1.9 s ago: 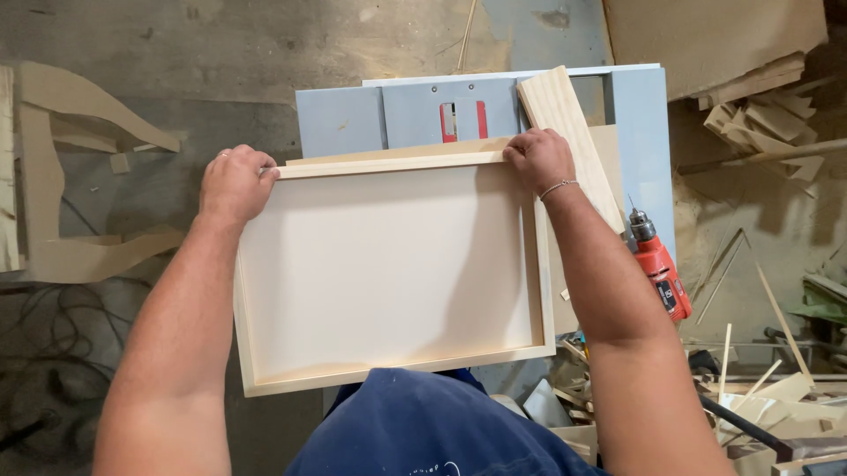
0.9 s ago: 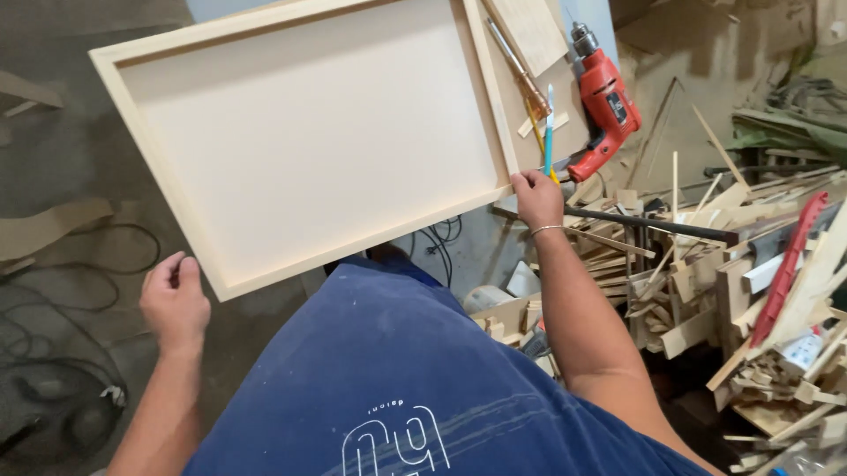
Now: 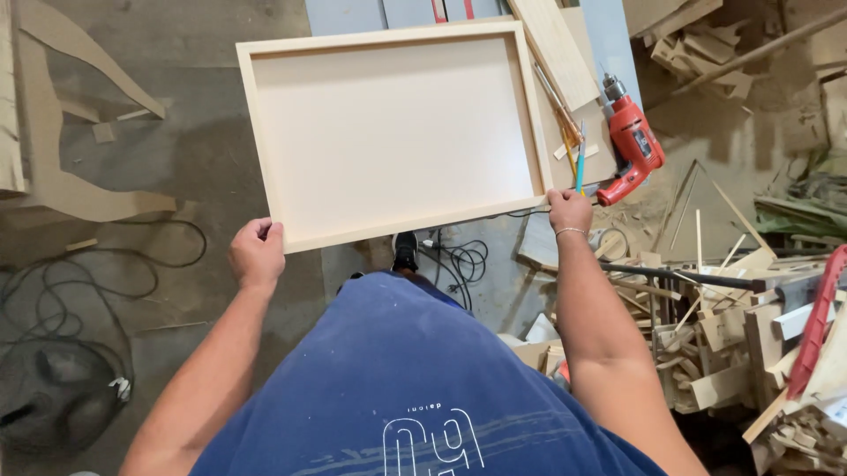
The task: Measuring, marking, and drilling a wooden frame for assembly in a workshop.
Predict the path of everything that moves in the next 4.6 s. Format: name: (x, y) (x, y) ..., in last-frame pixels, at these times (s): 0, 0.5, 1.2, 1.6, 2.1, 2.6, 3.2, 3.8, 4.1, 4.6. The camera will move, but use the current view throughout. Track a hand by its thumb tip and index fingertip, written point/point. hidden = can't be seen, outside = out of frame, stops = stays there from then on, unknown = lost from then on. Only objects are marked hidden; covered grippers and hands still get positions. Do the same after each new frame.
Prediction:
wooden tray with white panel: (397, 132) (396, 141) (416, 151) (473, 15) outside (551, 48) (491, 61) (490, 59) (483, 47) (406, 79)
open wooden frame: (397, 132) (396, 142) (416, 151) (473, 15) outside (550, 53) (491, 65) (490, 63) (484, 52) (411, 82)
left hand: (279, 226)/(274, 223) (285, 208)/(283, 218) (301, 225)/(312, 237) (325, 218)/(344, 216) outside (331, 120)/(325, 100) (339, 128)/(336, 105) (333, 129)/(330, 106) (329, 132)/(326, 118) (348, 158)/(317, 127)
right hand: (551, 193)/(551, 197) (539, 204)/(524, 211) (470, 203)/(467, 209) (506, 163)/(508, 150) (579, 201)/(577, 192) (622, 121)/(616, 105) (603, 96)/(596, 94) outside outside outside

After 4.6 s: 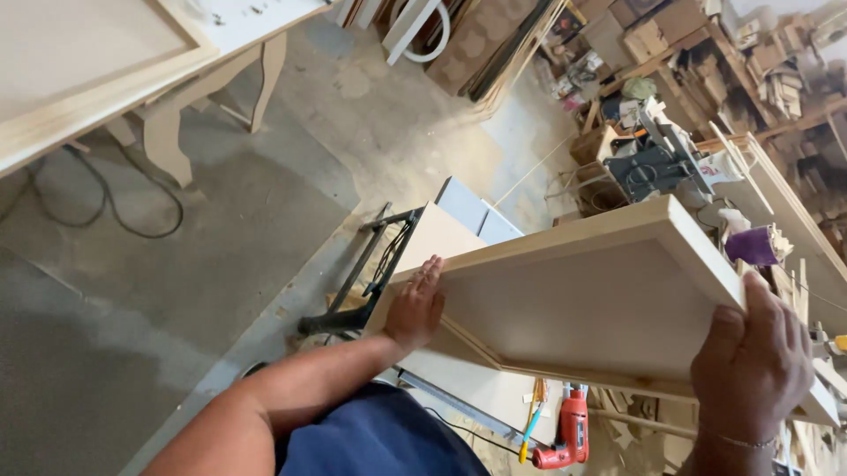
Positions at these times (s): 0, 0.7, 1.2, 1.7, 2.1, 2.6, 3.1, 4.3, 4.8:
wooden tray with white panel: (589, 304) (581, 302) (576, 296) (578, 295) (574, 298) (608, 308) (605, 310) (530, 253) (474, 232)
open wooden frame: (589, 307) (581, 305) (576, 299) (578, 298) (574, 301) (607, 310) (603, 311) (528, 256) (471, 235)
left hand: (444, 291)/(442, 259) (383, 287)/(396, 267) (402, 279)/(397, 268) (419, 274)/(401, 284) (409, 273)/(398, 280) (530, 264)/(516, 236) (514, 237)/(478, 235) unknown
right hand: (738, 307)/(751, 275) (725, 306)/(735, 274) (721, 302)/(733, 270) (718, 301)/(731, 264) (716, 301)/(735, 266) (711, 299)/(734, 270) (739, 325)/(762, 298) (545, 374)/(544, 370) (501, 366)/(507, 361)

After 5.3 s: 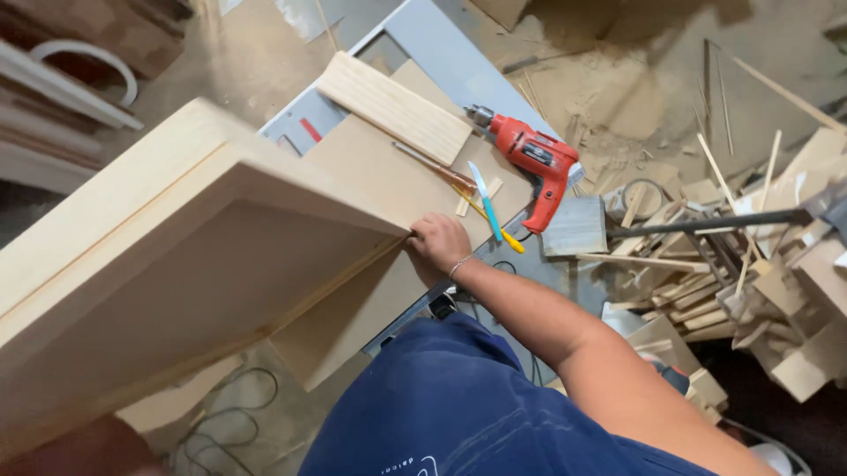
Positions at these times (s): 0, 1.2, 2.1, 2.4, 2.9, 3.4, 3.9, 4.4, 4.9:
wooden tray with white panel: (172, 291) (144, 305) (188, 278) (226, 276) (289, 272) (302, 274) (312, 274) (315, 245) (304, 231)
open wooden frame: (175, 294) (132, 318) (183, 281) (223, 279) (287, 273) (301, 273) (311, 274) (314, 244) (302, 230)
short pine plank: (394, 108) (394, 108) (394, 108) (394, 108) (394, 108) (383, 94) (411, 6) (439, 40) (449, 54)
long metal tool with brown handle: (434, 167) (434, 167) (434, 167) (434, 167) (434, 167) (434, 167) (434, 167) (434, 167) (424, 146)
teal-handled knife: (487, 204) (487, 204) (487, 204) (487, 204) (487, 204) (487, 204) (487, 204) (487, 204) (494, 223)
right hand: (410, 241)/(414, 234) (408, 307)/(419, 299) (374, 311)/(384, 324) (375, 261)/(395, 272) (402, 154)/(416, 150) (378, 121)/(386, 90) (391, 25)/outside (429, 67)/(450, 36) (438, 162)/(432, 152)

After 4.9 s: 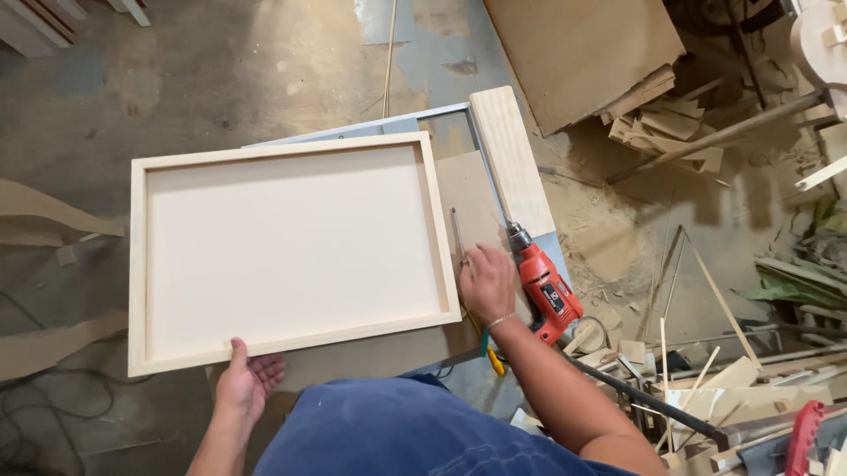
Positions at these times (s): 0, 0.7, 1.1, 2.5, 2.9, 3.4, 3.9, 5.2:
wooden tray with white panel: (291, 251) (294, 251) (293, 253) (297, 252) (295, 267) (266, 289) stops
open wooden frame: (291, 251) (294, 251) (293, 253) (298, 251) (296, 263) (254, 269) (281, 388) (236, 334)
long metal tool with brown handle: (459, 245) (471, 259) (473, 261) (444, 274) stops
teal-handled knife: (484, 338) hidden hidden hidden hidden hidden hidden (463, 356)
yellow-handled tool: (495, 360) (489, 363) (488, 365) (481, 379) stops
left hand: (234, 339)/(271, 349) (243, 336)/(279, 348) (243, 338)/(279, 348) (189, 357)/(175, 360) (169, 371)/(166, 376) (80, 339)/(69, 336) (91, 357)/(75, 333) outside
right hand: (465, 266)/(463, 253) (476, 286)/(474, 273) (470, 298)/(479, 274) (446, 286)/(462, 278) (456, 281)/(466, 275) (448, 251)/(456, 242) (460, 295)/(451, 268) (495, 341)/(503, 284)

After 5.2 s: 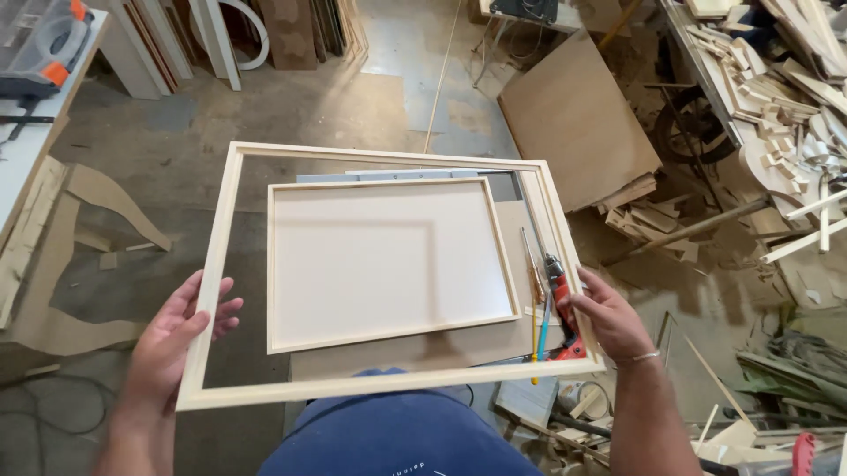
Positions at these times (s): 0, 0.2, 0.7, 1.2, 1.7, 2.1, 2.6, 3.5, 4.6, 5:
wooden tray with white panel: (389, 264) (389, 264) (389, 264) (389, 264) (389, 264) (389, 264) (389, 264) (389, 264) (386, 248) (389, 243)
open wooden frame: (390, 264) (392, 265) (384, 306) (382, 304) (381, 307) (379, 311) (382, 311) (381, 242) (382, 247) (384, 240)
left hand: (206, 315)/(209, 273) (244, 309)/(234, 277) (265, 348)/(251, 343) (262, 344)/(248, 338) (260, 349)/(250, 345) (261, 360)/(255, 361) (262, 344)/(253, 344) (265, 277)/(252, 266) (265, 333)/(260, 336) (271, 332)/(267, 333)
right hand: (571, 298)/(571, 266) (530, 288)/(537, 267) (500, 319)/(512, 312) (498, 314)/(509, 308) (502, 323)/(511, 316) (498, 330)/(511, 321) (497, 324)/(520, 311) (499, 257)/(505, 254) (502, 303)/(514, 303) (505, 294)/(514, 291)

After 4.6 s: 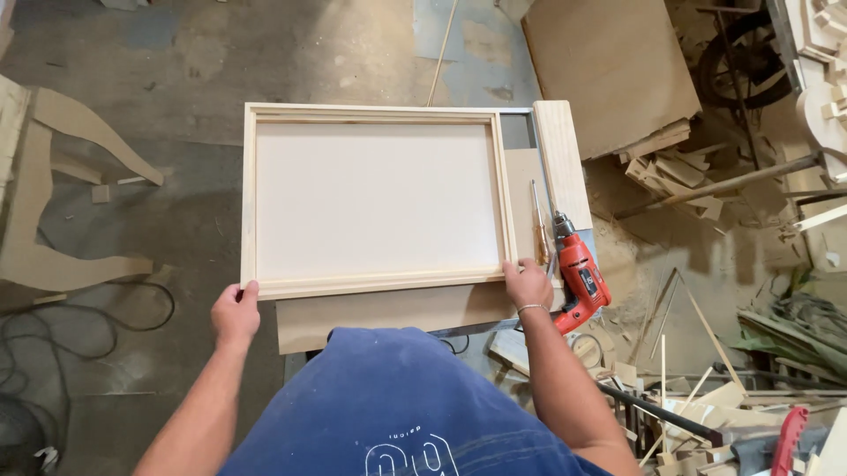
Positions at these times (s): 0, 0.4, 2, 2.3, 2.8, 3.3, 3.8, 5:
wooden tray with white panel: (379, 202) (382, 195) hidden hidden (361, 185) stops
open wooden frame: (379, 197) (381, 190) hidden hidden (360, 182) stops
left hand: (254, 284)/(250, 286) (260, 283)/(257, 283) (172, 311)/(161, 309) (135, 316)/(133, 322) outside outside outside outside

